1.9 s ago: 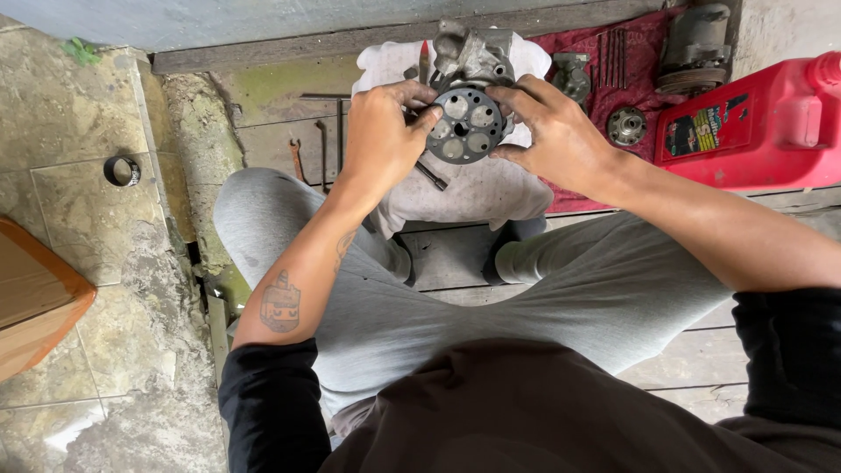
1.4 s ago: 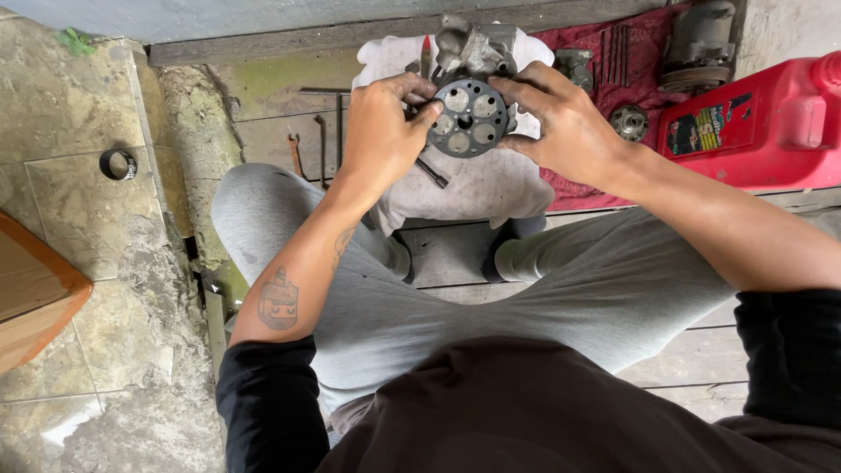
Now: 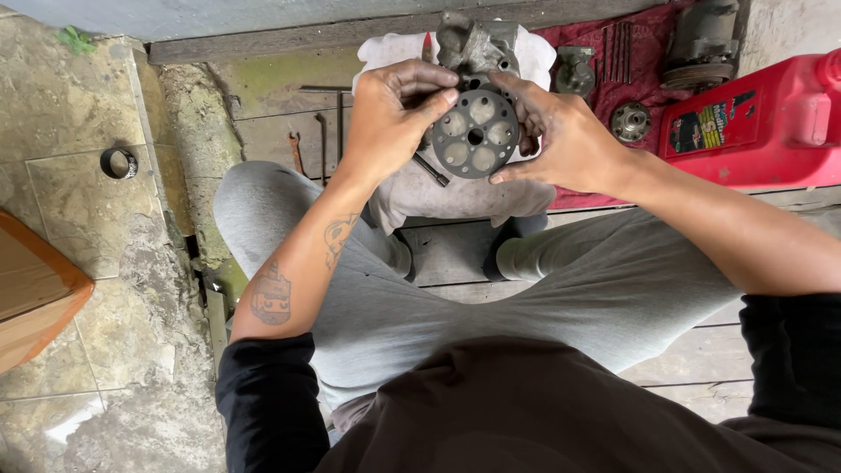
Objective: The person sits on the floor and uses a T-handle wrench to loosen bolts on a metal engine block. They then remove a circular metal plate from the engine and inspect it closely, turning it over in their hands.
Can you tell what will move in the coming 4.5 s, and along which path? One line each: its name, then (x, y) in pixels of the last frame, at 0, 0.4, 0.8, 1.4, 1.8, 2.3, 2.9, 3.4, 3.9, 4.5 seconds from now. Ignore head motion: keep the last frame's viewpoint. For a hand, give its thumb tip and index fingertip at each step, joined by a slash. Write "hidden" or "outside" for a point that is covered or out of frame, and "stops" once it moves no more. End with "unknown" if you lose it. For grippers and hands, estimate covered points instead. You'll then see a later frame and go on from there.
round perforated metal plate: (474, 134) (482, 123) (482, 127) (472, 121) (475, 120) (475, 115) stops
left hand: (452, 101)/(454, 83) (455, 121)/(466, 81) (457, 122)/(466, 88) (445, 114)/(440, 89) (447, 115)/(445, 101) (445, 111)/(443, 96) (446, 109)/(446, 95) (445, 109)/(445, 96) (446, 108)/(441, 91) (447, 109)/(443, 89)
right hand: (497, 179)/(495, 72) (497, 158)/(512, 76) (498, 161)/(503, 76) (488, 158)/(494, 71) (496, 154)/(488, 69) (493, 156)/(485, 72) (502, 148)/(485, 74) (503, 152)/(484, 75) stops

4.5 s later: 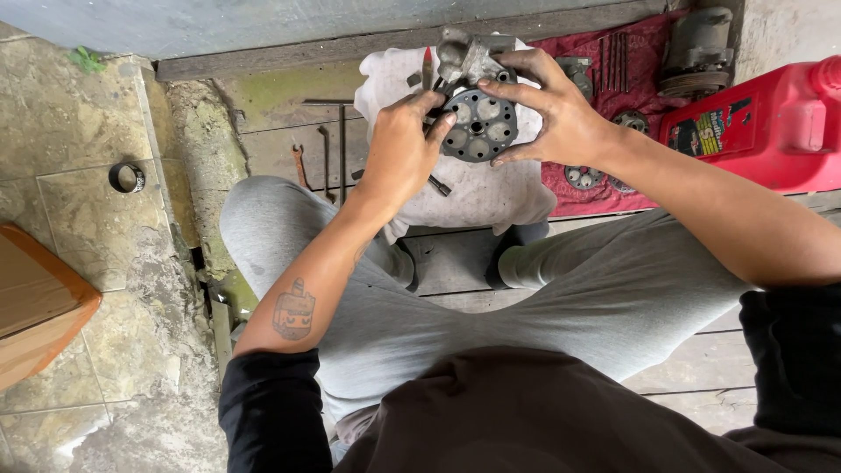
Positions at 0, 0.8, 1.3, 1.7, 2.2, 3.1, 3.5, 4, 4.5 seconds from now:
left hand: (446, 122)/(441, 103) (446, 136)/(441, 104) (452, 145)/(448, 91) (453, 152)/(448, 101) (452, 155)/(446, 101) (428, 152)/(436, 93) (458, 169)/(438, 96) (479, 176)/(432, 97) (476, 167)/(432, 101)
right hand: (498, 167)/(482, 89) (502, 158)/(481, 96) (498, 160)/(487, 91) (502, 160)/(519, 85) (506, 158)/(515, 84) (500, 160)/(504, 105) (500, 158)/(511, 96) (498, 157)/(504, 103) (492, 160)/(503, 101)

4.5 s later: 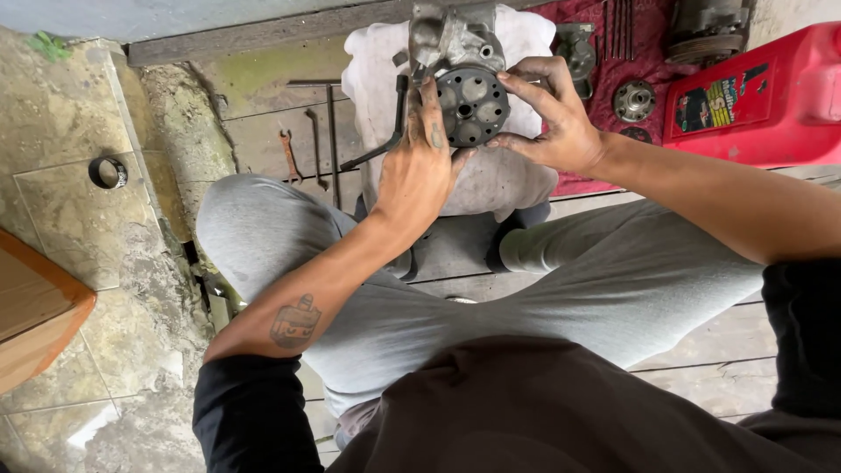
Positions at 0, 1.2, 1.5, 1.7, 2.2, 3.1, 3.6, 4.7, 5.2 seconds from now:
round perforated metal plate: (468, 108) (468, 109) (467, 110) (467, 114) (469, 112) (452, 95) (406, 64) (459, 109) (471, 116)
left hand: (471, 150)/(421, 81) (469, 153)/(423, 89) (465, 152)/(421, 89) (467, 153)/(425, 94) (469, 152)/(428, 93) (449, 117)/(437, 79) (404, 76)/(402, 59) (440, 121)/(438, 95) (460, 128)/(456, 104)
right hand: (488, 143)/(498, 79) (491, 142)/(493, 66) (490, 150)/(480, 57) (494, 147)/(476, 69) (497, 141)/(480, 66) (504, 113)/(489, 50) (503, 126)/(495, 124) (536, 65)/(535, 56) (517, 95)/(507, 79)

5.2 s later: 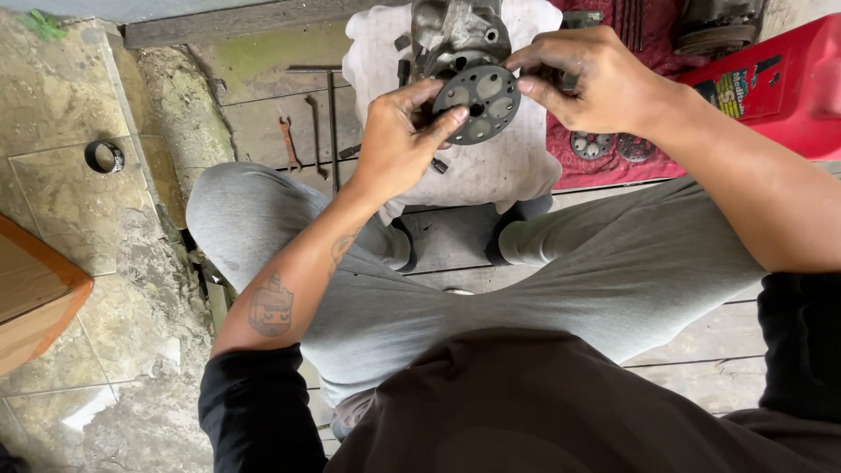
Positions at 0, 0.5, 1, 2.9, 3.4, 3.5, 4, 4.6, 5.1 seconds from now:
round perforated metal plate: (476, 105) (443, 73) (439, 71) (395, 37) (376, 26) (372, 24) (449, 76) (465, 94) (463, 101)
left hand: (464, 117)/(460, 93) (426, 86)/(425, 63) (425, 83)/(421, 55) (382, 51)/(379, 39) (362, 40)/(360, 27) (355, 35)/(353, 19) (423, 84)/(429, 66) (442, 106)/(439, 78) (440, 116)/(429, 88)
right hand: (523, 83)/(514, 66) (536, 99)/(531, 90) (567, 39)/(578, 2) (531, 42)/(527, 37) unknown

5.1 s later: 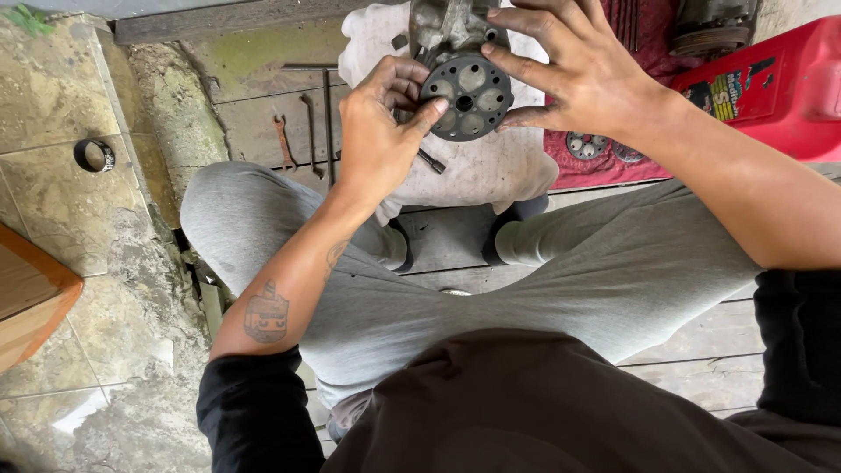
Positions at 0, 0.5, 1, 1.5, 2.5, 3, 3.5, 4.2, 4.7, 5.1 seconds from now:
left hand: (442, 112)/(431, 83) (442, 106)/(429, 81) (440, 108)/(429, 88) (443, 110)/(431, 91) (446, 107)/(433, 76) (446, 97)/(440, 66) (437, 98)/(430, 72) (440, 91)/(436, 77) (440, 115)/(437, 83) (441, 117)/(437, 83)
right hand: (505, 124)/(484, 51) (505, 114)/(485, 47) (501, 114)/(484, 50) (508, 114)/(476, 54) (509, 118)/(483, 59) (503, 117)/(488, 58) (503, 128)/(479, 60) (493, 139)/(481, 61) (496, 134)/(471, 56) (491, 139)/(478, 55)

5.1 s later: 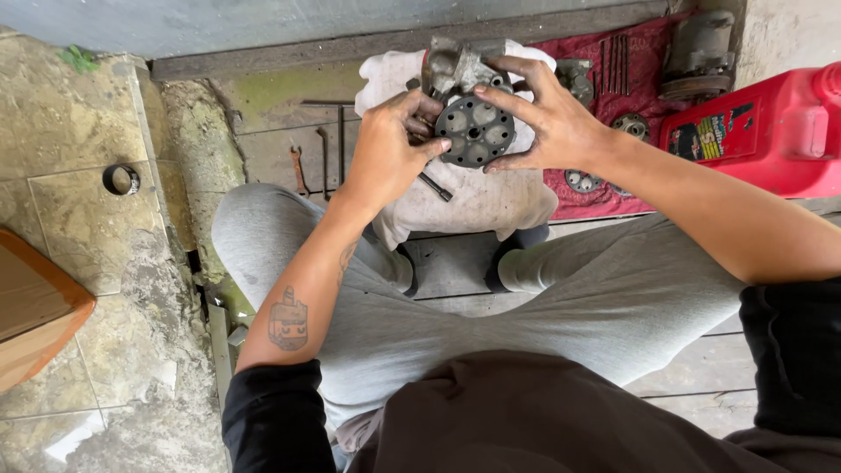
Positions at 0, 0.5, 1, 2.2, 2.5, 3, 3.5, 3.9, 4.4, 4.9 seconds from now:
round perforated metal plate: (474, 131) (470, 128) (471, 129) (458, 136) stops
left hand: (443, 146)/(440, 116) (458, 125)/(431, 113) (452, 118)/(437, 115) (393, 82)/(383, 59) (379, 67)/(366, 48) (371, 56)/(357, 37) (366, 70)/(348, 51) (375, 67)/(360, 45) (378, 68)/(363, 45) (376, 75)/(364, 52)

